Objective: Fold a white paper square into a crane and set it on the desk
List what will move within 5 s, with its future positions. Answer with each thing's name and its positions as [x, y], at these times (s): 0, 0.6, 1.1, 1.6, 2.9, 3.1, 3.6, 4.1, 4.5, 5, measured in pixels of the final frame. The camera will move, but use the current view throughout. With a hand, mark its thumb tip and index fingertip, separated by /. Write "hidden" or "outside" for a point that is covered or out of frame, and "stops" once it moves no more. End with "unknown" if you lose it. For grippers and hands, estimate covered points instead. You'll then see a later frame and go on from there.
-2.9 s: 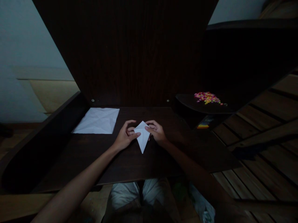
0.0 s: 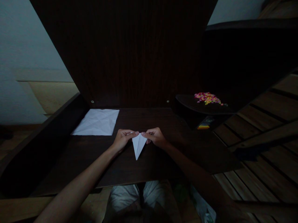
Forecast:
folded white origami paper: [139, 144] [140, 142] [141, 142] [141, 142] [141, 139] [141, 138] [140, 136] [140, 137] [139, 139] [140, 137]
left hand: [140, 133]/[139, 136] [137, 129]/[137, 137] [138, 130]/[140, 139] [141, 131]/[141, 137] [139, 136]/[140, 129] [139, 135]/[139, 129] [137, 134]/[136, 123] [134, 137]/[139, 127] [135, 137]/[138, 132] [136, 134]/[133, 135]
right hand: [141, 134]/[145, 140] [143, 130]/[147, 139] [143, 130]/[147, 138] [143, 130]/[146, 138] [147, 129]/[146, 129] [150, 133]/[146, 128] [148, 132]/[146, 125] [145, 132]/[145, 126] [144, 133]/[143, 127] [146, 130]/[145, 128]

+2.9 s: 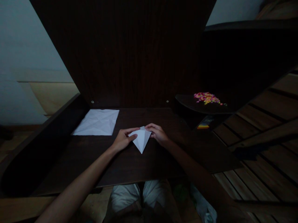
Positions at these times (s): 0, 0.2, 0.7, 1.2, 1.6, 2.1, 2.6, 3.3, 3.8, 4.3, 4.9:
left hand: [139, 136]/[139, 129] [139, 135]/[139, 129] [137, 134]/[136, 123] [134, 136]/[139, 127] [135, 137]/[138, 132] [136, 134]/[133, 135] [138, 132]/[136, 133] [139, 142]/[140, 135] [138, 151]/[140, 139] [137, 148]/[139, 141] [138, 150]/[138, 141]
right hand: [147, 129]/[146, 128] [150, 133]/[146, 128] [148, 132]/[146, 125] [145, 132]/[145, 126] [144, 132]/[143, 127] [146, 129]/[145, 128] [147, 128]/[147, 127] [145, 136]/[143, 136] [144, 144]/[140, 140] [144, 152]/[146, 143] [143, 149]/[146, 142]

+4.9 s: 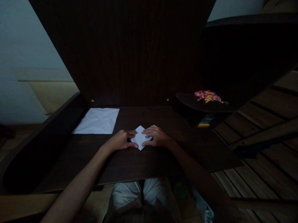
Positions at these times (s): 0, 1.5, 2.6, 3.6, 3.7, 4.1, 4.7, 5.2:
left hand: [138, 148]/[138, 140] [135, 137]/[136, 138] [137, 139]/[138, 135] [136, 137]/[138, 130] [135, 137]/[138, 131] [135, 137]/[139, 129] [133, 135]/[138, 127] [134, 134]/[136, 129]
right hand: [143, 147]/[146, 141] [142, 144]/[144, 139] [145, 135]/[143, 135] [145, 136]/[141, 131] [145, 136]/[141, 132] [145, 137]/[139, 131] [146, 134]/[140, 130] [145, 135]/[143, 131]

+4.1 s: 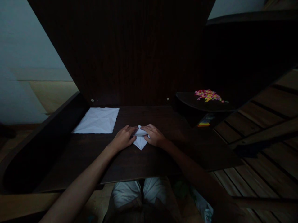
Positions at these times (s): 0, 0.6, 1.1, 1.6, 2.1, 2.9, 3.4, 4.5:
folded white origami paper: [141, 138] [141, 138] [140, 138] [139, 139] [141, 140] [142, 134] [139, 133] [138, 132]
left hand: [135, 136]/[139, 128] [133, 134]/[138, 126] [133, 133]/[136, 128] [135, 135]/[137, 126] [140, 133]/[139, 125] [137, 137]/[140, 138] [133, 133]/[137, 133] [138, 136]/[140, 129]
right hand: [145, 136]/[139, 130] [146, 133]/[140, 130] [145, 134]/[143, 130] [143, 136]/[142, 129] [145, 131]/[145, 131] [148, 127]/[148, 125] [152, 129]/[149, 124] [146, 136]/[142, 135]

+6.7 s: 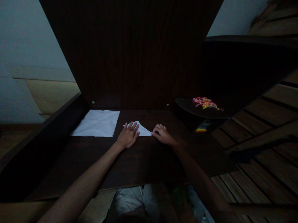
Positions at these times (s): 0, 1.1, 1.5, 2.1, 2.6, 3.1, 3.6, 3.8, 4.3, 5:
left hand: [139, 133]/[139, 126] [139, 131]/[140, 125] [139, 130]/[140, 124] [140, 131]/[140, 123] [140, 130]/[140, 122] [139, 130]/[140, 122] [142, 132]/[144, 125] [144, 134]/[147, 128] [143, 135]/[150, 133] [146, 139]/[146, 129]
right hand: [151, 133]/[153, 135] [139, 136]/[138, 126] [138, 136]/[141, 125] [145, 137]/[147, 127] [155, 132]/[151, 128] [154, 130]/[152, 129] [154, 129]/[151, 129] [151, 132]/[147, 130] [153, 132]/[148, 131] [149, 138]/[145, 137]

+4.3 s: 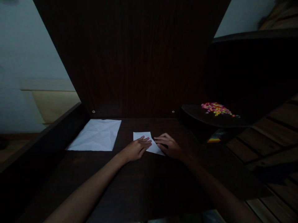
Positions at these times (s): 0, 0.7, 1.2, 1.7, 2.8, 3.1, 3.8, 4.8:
folded white origami paper: [148, 142] [145, 137] [146, 137] [146, 137] [148, 151] [148, 145] [148, 143] [153, 142]
left hand: [147, 148]/[155, 146] [150, 152]/[150, 141] [153, 156]/[150, 140] [153, 157]/[150, 140] [153, 162]/[152, 159] [148, 156]/[148, 152] [147, 150]/[149, 141] [147, 141]/[150, 144]
right hand: [158, 145]/[153, 143] [154, 152]/[149, 150] [154, 152]/[150, 149] [153, 152]/[151, 150] [156, 146]/[151, 140] [158, 144]/[154, 140] [162, 145]/[156, 144] [167, 145]/[161, 131]

